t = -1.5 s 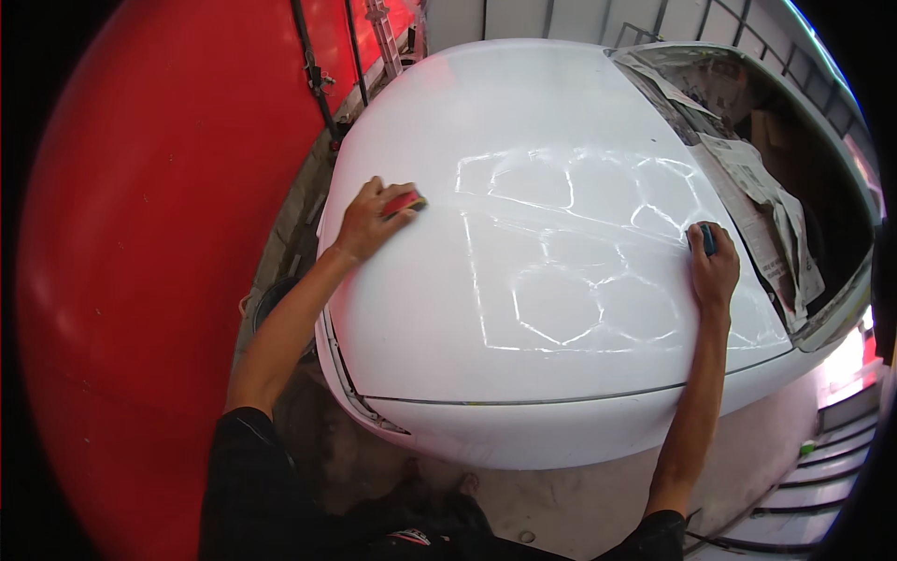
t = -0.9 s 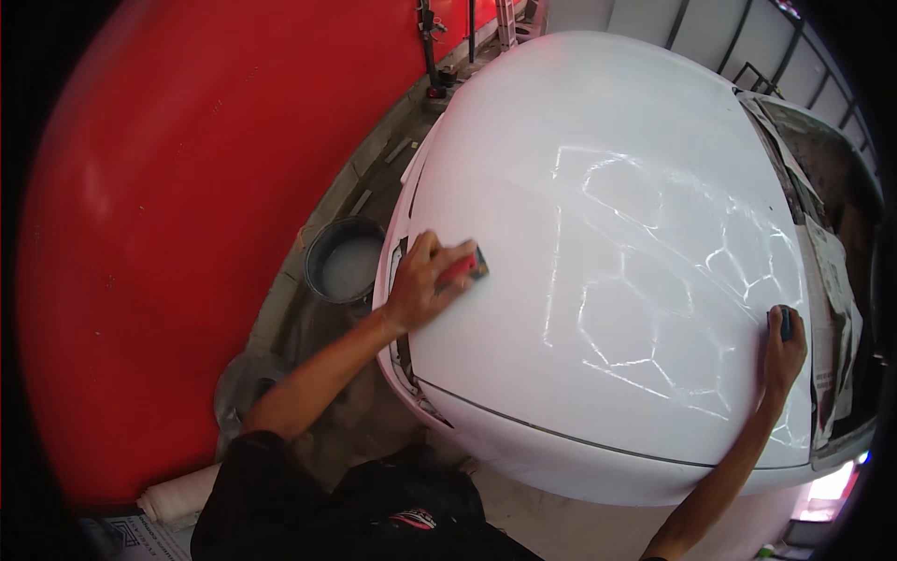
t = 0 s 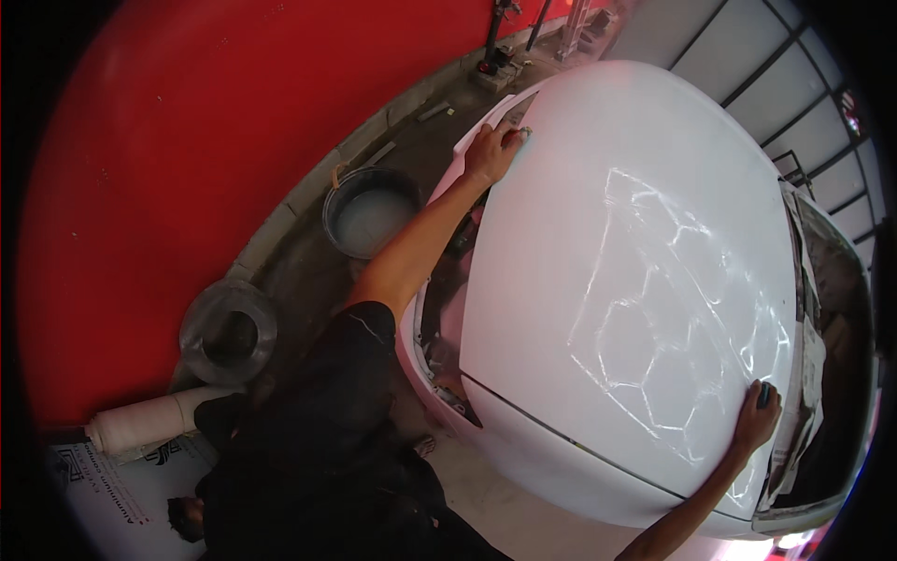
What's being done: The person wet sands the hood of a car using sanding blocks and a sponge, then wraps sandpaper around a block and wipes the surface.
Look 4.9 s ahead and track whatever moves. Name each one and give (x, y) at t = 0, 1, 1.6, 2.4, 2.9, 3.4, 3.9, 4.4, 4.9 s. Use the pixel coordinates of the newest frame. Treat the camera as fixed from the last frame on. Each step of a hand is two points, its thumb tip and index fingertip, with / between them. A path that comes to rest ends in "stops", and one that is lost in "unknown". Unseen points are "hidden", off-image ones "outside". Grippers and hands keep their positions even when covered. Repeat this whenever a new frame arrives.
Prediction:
red sanding block: (513, 136) (513, 319) (586, 196) (607, 355) (652, 279) (627, 372) (666, 370) (770, 370) (783, 339)
yellow and gray sandpaper: (524, 135) (525, 327) (599, 203) (610, 362) (659, 286) (625, 386) (668, 386) (769, 387) (782, 351)
blue sponge: (764, 396) (763, 393) (753, 383) (752, 375) (748, 366) (749, 358) (760, 392) (790, 473) (792, 491)
left hand: (525, 137)/(514, 129) (523, 343)/(529, 298) (594, 209)/(593, 184) (602, 373)/(626, 338) (651, 294)/(660, 264) (624, 386)/(644, 347) (661, 388)/(678, 349) (768, 389)/(775, 363) (782, 355)/(783, 330)
right hand: (760, 380)/(768, 384) (759, 379)/(768, 385) (747, 369)/(757, 373) (745, 357)/(751, 361) (740, 350)/(749, 351) (744, 351)/(751, 346) (759, 376)/(767, 375) (793, 460)/(803, 462) (794, 481)/(802, 477)

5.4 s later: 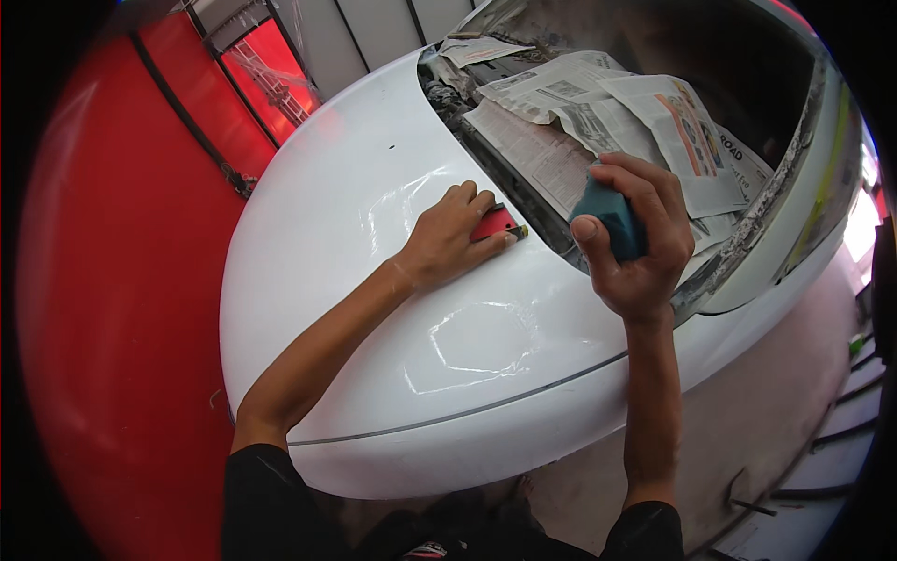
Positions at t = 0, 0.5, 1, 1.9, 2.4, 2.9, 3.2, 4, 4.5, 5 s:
red sanding block: (486, 224) (453, 167) (425, 141) (520, 213) (438, 112) (508, 232) (406, 129) (455, 165) (377, 248) (332, 260)
yellow and gray sandpaper: (514, 231) (472, 166) (494, 182) (540, 217) (537, 229) (534, 241) (516, 217) (474, 166) (402, 253) (354, 267)
blue sponge: (610, 216) (627, 214) (609, 207) (609, 200) (622, 233) (604, 224) (608, 219) (591, 214) (585, 213) (599, 236)
left hand: (507, 233)/(487, 211) (474, 171)/(448, 162) (441, 141)/(417, 139) (541, 228)/(518, 203) (455, 113)/(432, 110) (522, 254)/(513, 218) (421, 129)/(400, 127) (474, 174)/(456, 157) (389, 264)/(387, 231) (345, 277)/(343, 245)
right hand: (567, 212)/(599, 172) (585, 205)/(616, 179) (573, 195)/(600, 172) (573, 187)/(596, 169) (589, 223)/(615, 197) (567, 218)/(594, 185) (576, 212)/(599, 185) (560, 210)/(582, 181) (545, 210)/(574, 173) (566, 228)/(594, 199)

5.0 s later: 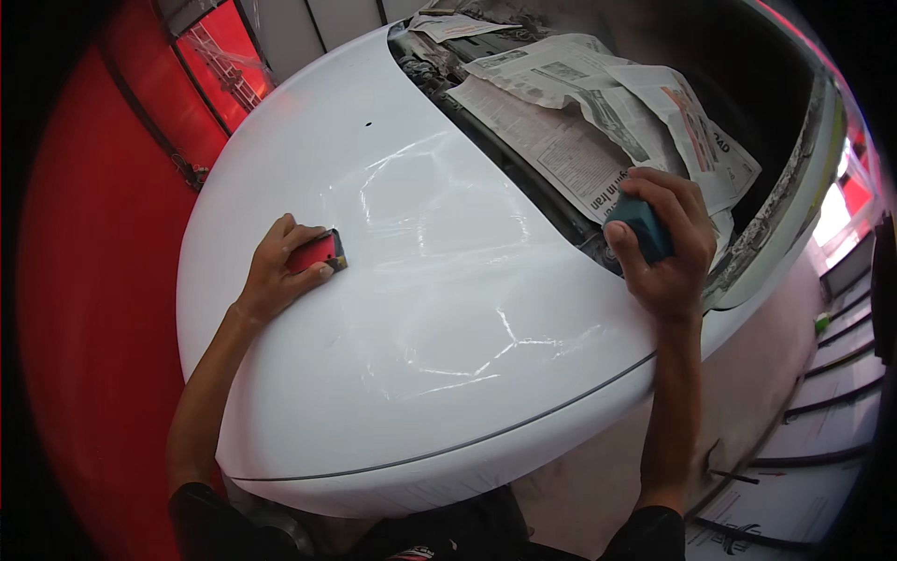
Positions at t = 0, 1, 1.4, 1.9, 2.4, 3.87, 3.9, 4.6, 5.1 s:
red sanding block: (311, 252) (493, 120) (446, 233) (398, 72) (415, 238) (419, 167) (407, 166) (315, 259) (325, 263)
yellow and gray sandpaper: (338, 259) (516, 127) (477, 249) (456, 251) (436, 254) (444, 169) (429, 167) (347, 281) (353, 284)
blue sponge: (638, 227) (628, 212) (628, 229) (646, 233) (647, 233) (580, 276) (558, 289) (575, 242) (549, 282)
left hand: (329, 271)/(323, 234) (513, 129)/(489, 110) (467, 254)/(453, 217) (417, 69)/(390, 72) (432, 264)/(421, 219) (451, 187)/(406, 162) (447, 183)/(401, 158) (290, 255)/(320, 242) (296, 257)/(338, 247)
right hand: (604, 217)/(631, 187) (591, 204)/(616, 180) (598, 219)/(622, 190) (608, 244)/(641, 206) (616, 238)/(640, 201) (547, 273)/(564, 234) (530, 287)/(546, 248) (547, 239)/(564, 208) (493, 277)/(536, 254)

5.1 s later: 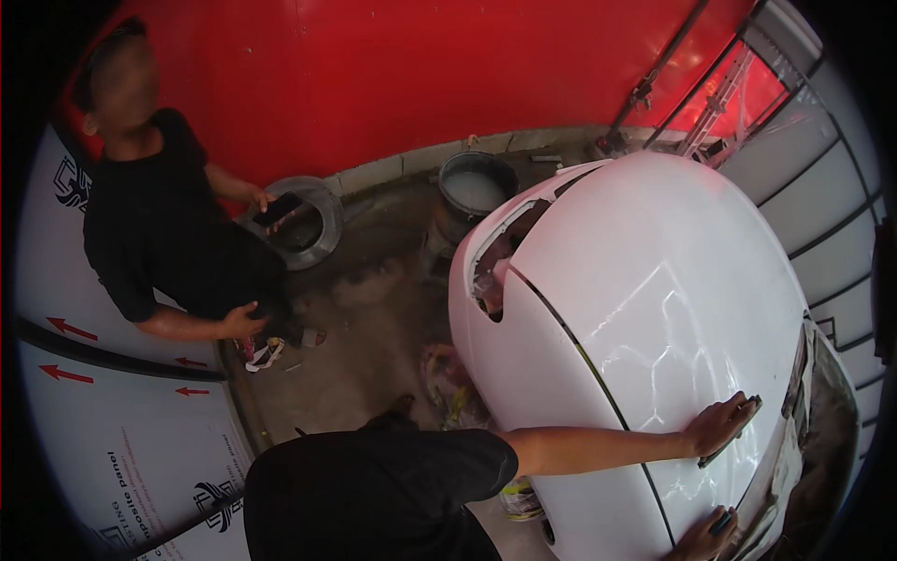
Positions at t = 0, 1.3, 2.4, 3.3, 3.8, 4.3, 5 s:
red sanding block: (741, 412) hidden (734, 387) (727, 363) (736, 372) (739, 373) (733, 391)
yellow and gray sandpaper: (730, 432) (722, 412) (723, 409) (720, 380) (746, 371) (747, 372) (712, 359)
blue sponge: (722, 523) (706, 509) (699, 504) (752, 514) (742, 507) stops
left hand: (752, 403)/(744, 414) (745, 383)/(738, 394) (738, 409)/(737, 376) (740, 383)/(733, 347) (743, 392)/(741, 361) (748, 392)/(744, 361) (734, 353)/(728, 323)
right hand: (728, 501)/(728, 511) (709, 499)/(722, 504) (693, 495)/(719, 494) (750, 512)/(772, 506) (748, 505)/(763, 501) (749, 511)/(763, 506) (746, 500)/(761, 498)

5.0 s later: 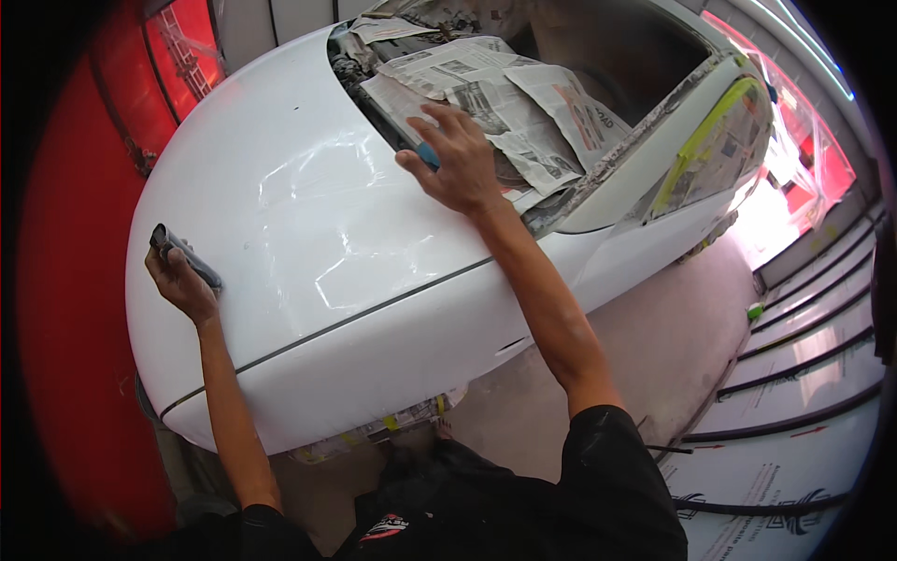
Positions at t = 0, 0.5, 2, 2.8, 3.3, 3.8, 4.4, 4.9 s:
red sanding block: (240, 210) (268, 200) (324, 196) (271, 190) (281, 211) (322, 263) (312, 405) (349, 467)
yellow and gray sandpaper: (191, 259) (281, 210) (343, 205) (299, 211) (308, 200) (350, 236) (341, 425) (382, 470)
blue sponge: (428, 154) (443, 153) (452, 154) (463, 146) stops
left hand: (169, 248)/(168, 237) (263, 187)/(257, 195) (342, 210)/(307, 174) (289, 186)/(269, 187) (278, 194)/(278, 192) (300, 250)/(314, 227) (304, 396)/(334, 355) (353, 464)/(369, 443)
right hand: (396, 156)/(413, 123) (417, 148)/(432, 122) (440, 161)/(445, 137) (421, 175)/(429, 153) (405, 213)/(416, 188) (383, 320)/(396, 243) (292, 464)/(340, 392) (358, 488)/(389, 448)

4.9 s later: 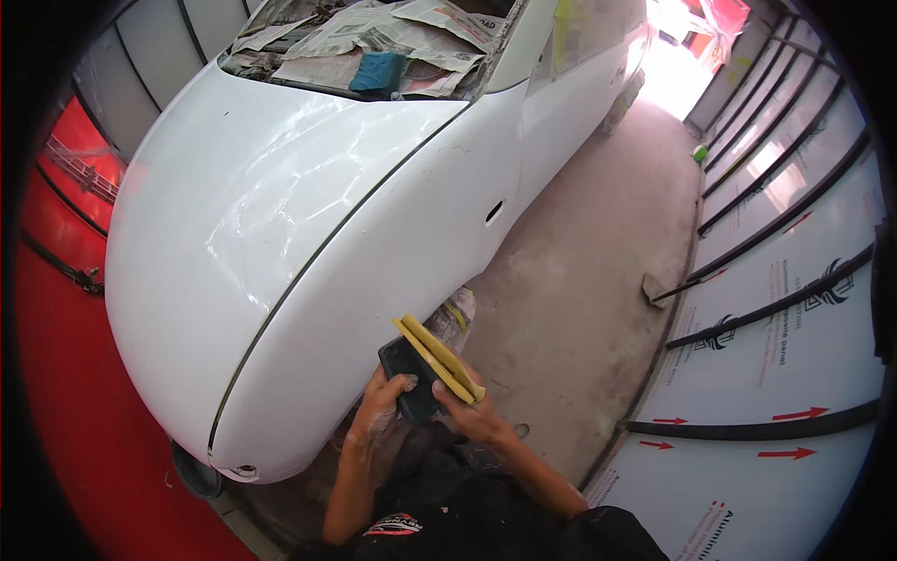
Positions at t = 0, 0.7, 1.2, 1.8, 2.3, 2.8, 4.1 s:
red sanding block: (409, 379) (389, 396) (252, 181) (259, 138) stops
yellow and gray sandpaper: (440, 360) (479, 361) (494, 363) (480, 380) (468, 396) (502, 376) (272, 225)
blue sponge: (378, 73) (378, 73) (378, 73) (378, 73) (390, 68) (273, 119) (262, 506)
left hand: (412, 374)/(415, 351) (402, 394)/(406, 362) (273, 184)/(250, 164) (366, 109)/(338, 64) (394, 74)/(384, 53) (228, 138)/(247, 125) (246, 523)/(245, 496)
right hand: (428, 387)/(435, 340) (479, 379)/(479, 369) (498, 372)/(496, 357) (483, 387)/(486, 377) (469, 401)/(470, 392) (502, 377)/(501, 368) (286, 241)/(266, 209)

